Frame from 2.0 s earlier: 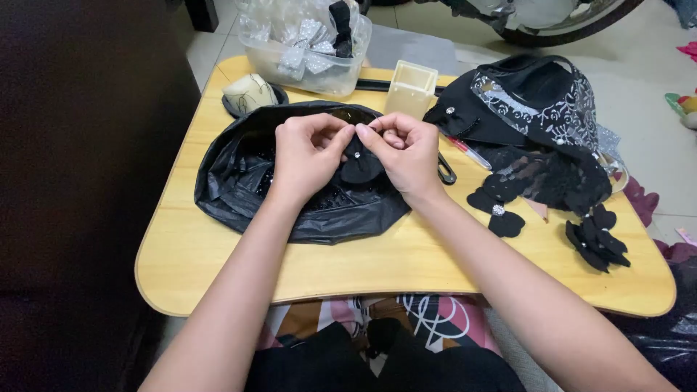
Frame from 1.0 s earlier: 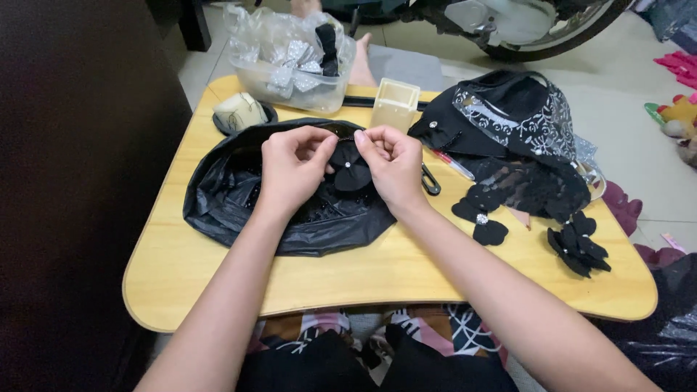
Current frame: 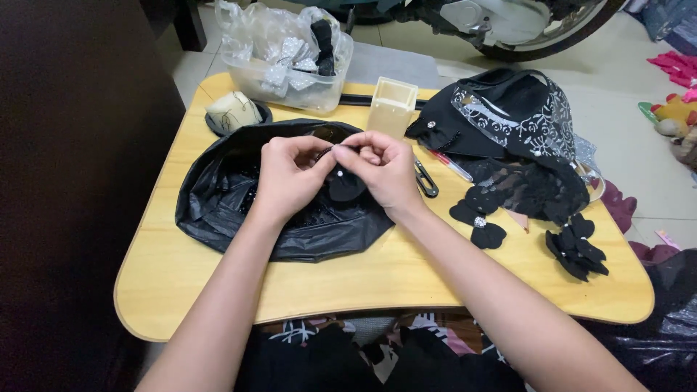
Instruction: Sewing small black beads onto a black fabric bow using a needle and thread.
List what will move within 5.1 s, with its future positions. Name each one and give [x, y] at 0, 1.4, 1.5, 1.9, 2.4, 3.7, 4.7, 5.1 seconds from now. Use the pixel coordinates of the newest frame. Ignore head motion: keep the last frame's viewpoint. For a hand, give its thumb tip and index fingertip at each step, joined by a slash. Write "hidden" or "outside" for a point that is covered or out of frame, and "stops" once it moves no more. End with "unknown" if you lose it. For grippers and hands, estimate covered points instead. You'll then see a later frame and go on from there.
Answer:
black fabric bow with rhinestone: [342, 176] hidden hidden hidden hidden [431, 184] stops
black plastic bag of beads: [283, 193] [283, 193] [291, 198] [296, 172] [296, 166] [292, 183] [294, 189] [295, 189]
left hand: [336, 154]/[338, 147] [241, 150]/[206, 119] [241, 174]/[195, 148] [222, 137]/[213, 147] [222, 108]/[225, 124] [234, 159]/[240, 143] [276, 190]/[279, 191] [266, 163]/[275, 169]
right hand: [334, 151]/[342, 143] [388, 151]/[413, 148] [372, 174]/[406, 168] [388, 144]/[394, 142] [392, 149]/[396, 149] [349, 149]/[348, 148] [340, 196]/[339, 189] [359, 161]/[352, 165]

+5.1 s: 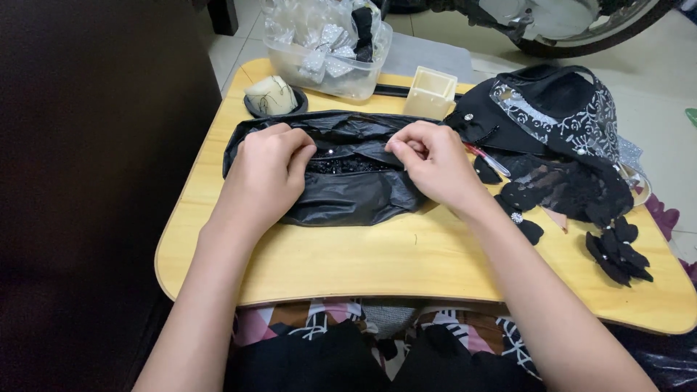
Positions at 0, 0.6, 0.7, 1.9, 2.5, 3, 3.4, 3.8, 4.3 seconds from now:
black plastic bag of beads: [335, 170] [336, 184] [335, 184] [331, 177] [337, 175] stops
sewing needle with thread: hidden hidden hidden [380, 142] [398, 119] [374, 166] [368, 173] [367, 173] [375, 163]
left hand: [304, 145]/[312, 151] [319, 233]/[308, 174] [322, 237]/[310, 161] [366, 167]/[358, 167] [327, 138]/[323, 142] [357, 162]/[346, 155] [353, 159]/[343, 154] [355, 161]/[343, 154] [368, 174]/[351, 151]
right hand: [395, 149]/[387, 153] [385, 218]/[384, 185] [372, 202]/[378, 170] [382, 146]/[383, 137] [413, 113]/[396, 120] [381, 167]/[377, 175] [372, 172]/[370, 179] [373, 170]/[369, 178] [381, 170]/[379, 160]

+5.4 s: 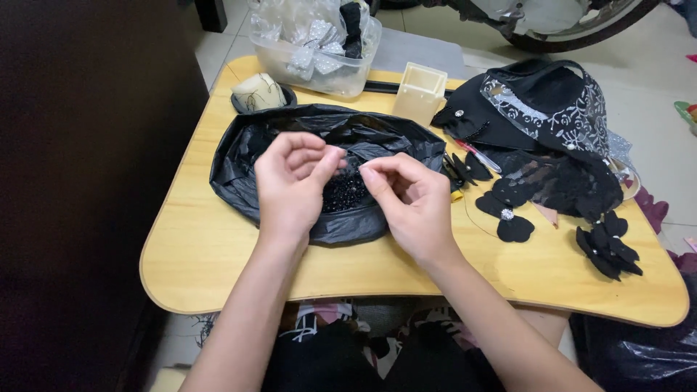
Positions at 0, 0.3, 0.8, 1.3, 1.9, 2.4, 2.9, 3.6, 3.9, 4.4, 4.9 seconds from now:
left hand: [337, 153]/[321, 143] [341, 158]/[328, 146] [344, 159]/[329, 147] [322, 155]/[322, 148] [328, 146]/[321, 154] [320, 146]/[316, 129] [348, 160]/[338, 141] stops
right hand: [363, 169]/[358, 166] [360, 174]/[357, 172] [360, 173]/[354, 171] [373, 166]/[369, 151] [370, 167]/[365, 161] [370, 168]/[365, 162] [361, 172]/[356, 167] stops

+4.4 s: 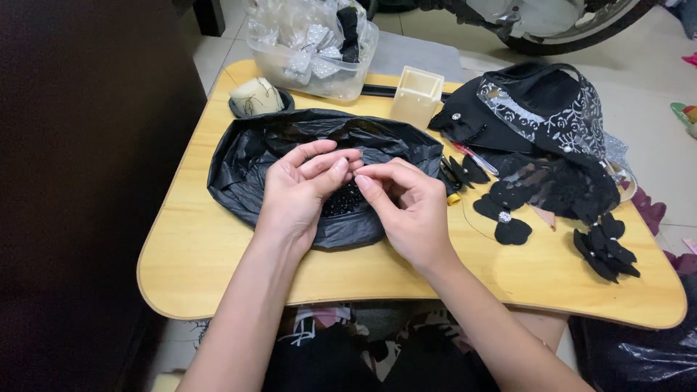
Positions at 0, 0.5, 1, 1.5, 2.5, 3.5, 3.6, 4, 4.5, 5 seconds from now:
sewing needle with thread: [353, 173] [354, 173] [375, 162] [378, 160] [375, 161] [364, 166] [363, 166] [359, 170] [367, 168] [410, 159]
left hand: [347, 161]/[335, 143] [348, 161]/[336, 143] [306, 154]/[303, 134] [349, 192]/[354, 196] [341, 192]/[335, 195] [351, 154]/[342, 148] [352, 153]/[346, 148] [352, 151]/[349, 148] [369, 156]/[360, 149] [397, 174]/[387, 144]
right hand: [357, 176]/[352, 171] [359, 173]/[353, 170] [381, 165]/[373, 153] [381, 170]/[377, 164] [379, 170]/[376, 165] [363, 174]/[358, 165] [364, 173]/[359, 165] [365, 175]/[358, 169] [372, 170]/[375, 161] [451, 131]/[443, 134]

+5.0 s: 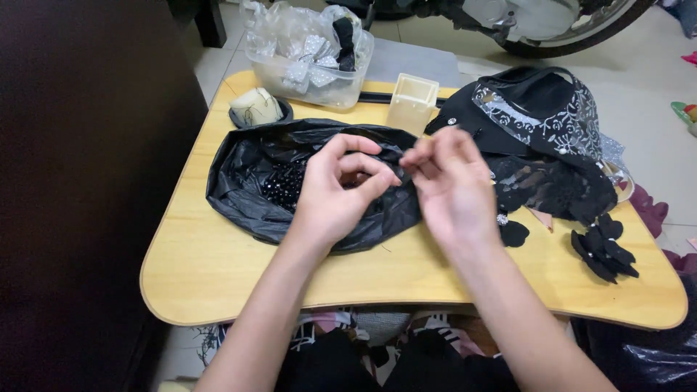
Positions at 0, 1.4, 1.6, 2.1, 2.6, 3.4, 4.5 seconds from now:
black fabric bow with rhinestone: hidden [335, 202] [333, 197] [351, 149] [367, 138] [377, 134] [303, 132]
sewing needle with thread: [404, 163] [364, 169] [367, 164] [358, 145] [349, 162] [379, 152] [391, 160]
left hand: [392, 178]/[382, 149] [348, 167]/[353, 146] [351, 169]/[358, 164] [348, 149]/[345, 136] [343, 146]/[341, 151] [362, 150]/[366, 167] [306, 156]/[300, 160]
right hand: [443, 135]/[436, 139] [366, 174]/[366, 185] [374, 162]/[369, 170] [362, 149]/[355, 141] [362, 165]/[348, 164] [384, 151]/[384, 159] [400, 169]/[389, 167]

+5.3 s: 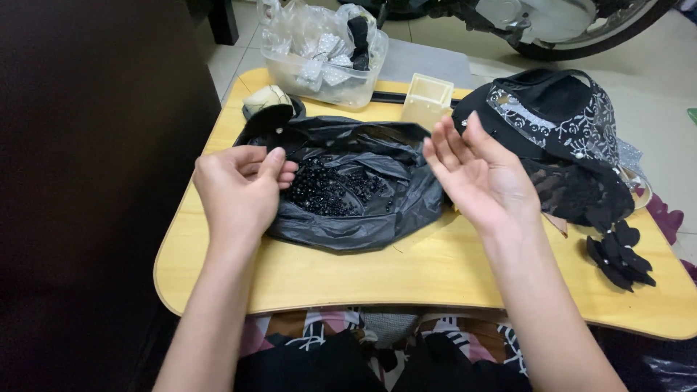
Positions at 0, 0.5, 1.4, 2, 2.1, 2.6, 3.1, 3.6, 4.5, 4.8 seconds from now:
black fabric bow with rhinestone: [274, 130] [316, 124] [322, 133] [325, 135] [326, 134] [331, 135] [344, 143] [318, 135] [347, 143] [305, 131]
sewing needle with thread: [370, 163] [346, 164] [346, 166] [348, 168] [348, 167] [349, 168] [351, 165] [365, 160] [504, 99] [471, 123]
left hand: [279, 150]/[278, 156] [333, 140]/[334, 145] [334, 147]/[333, 149] [338, 149]/[334, 149] [338, 150]/[335, 148] [340, 153]/[337, 148] [345, 159]/[346, 154] [339, 154]/[346, 159] [356, 170]/[355, 174] [321, 156]/[323, 166]
right hand: [469, 115]/[464, 132] [351, 162]/[340, 166] [351, 171]/[340, 175] [353, 171]/[343, 177] [352, 173]/[344, 177] [356, 174]/[348, 179] [356, 172]/[345, 173] [360, 155]/[369, 144] [501, 102]/[478, 118] [481, 110]/[468, 127]

